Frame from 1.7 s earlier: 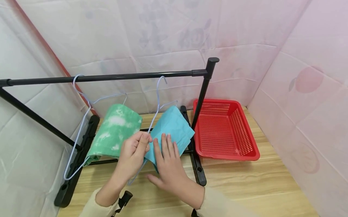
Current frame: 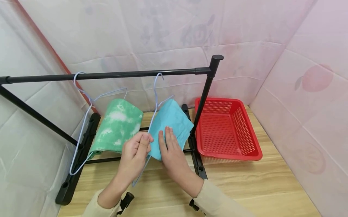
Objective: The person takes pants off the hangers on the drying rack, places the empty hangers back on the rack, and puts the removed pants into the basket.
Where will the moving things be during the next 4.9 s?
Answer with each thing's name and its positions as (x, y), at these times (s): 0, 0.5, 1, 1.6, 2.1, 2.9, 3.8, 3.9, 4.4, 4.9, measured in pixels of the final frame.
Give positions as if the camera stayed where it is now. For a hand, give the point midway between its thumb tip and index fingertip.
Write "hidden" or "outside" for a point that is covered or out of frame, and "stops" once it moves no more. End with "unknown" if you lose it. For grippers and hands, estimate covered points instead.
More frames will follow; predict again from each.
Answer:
turquoise folded pants: (172, 122) (172, 123) (172, 122) (171, 123) (170, 123) (167, 126) (167, 127) (166, 128) (167, 134) (169, 136)
light blue wire hanger: (155, 113) (154, 114) (153, 115) (154, 117) (153, 117) (154, 118) (156, 118) stops
right hand: (166, 144) (170, 145) (171, 141) (173, 138) (172, 136) (177, 129) (181, 123) (182, 123) (186, 121) (189, 118)

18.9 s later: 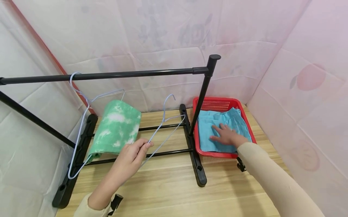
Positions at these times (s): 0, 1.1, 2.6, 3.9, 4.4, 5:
right hand: (218, 133) (209, 132) (216, 131) (217, 138) (212, 134) (202, 106)

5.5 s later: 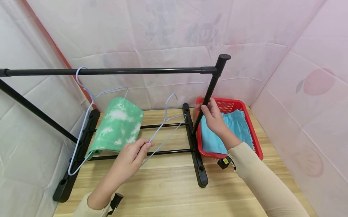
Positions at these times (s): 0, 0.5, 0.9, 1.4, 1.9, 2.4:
light blue wire hanger: (164, 124) (163, 120) (161, 112) (158, 103) (158, 99) (158, 104)
left hand: (157, 146) (156, 143) (155, 137) (153, 128) (154, 122) (155, 125)

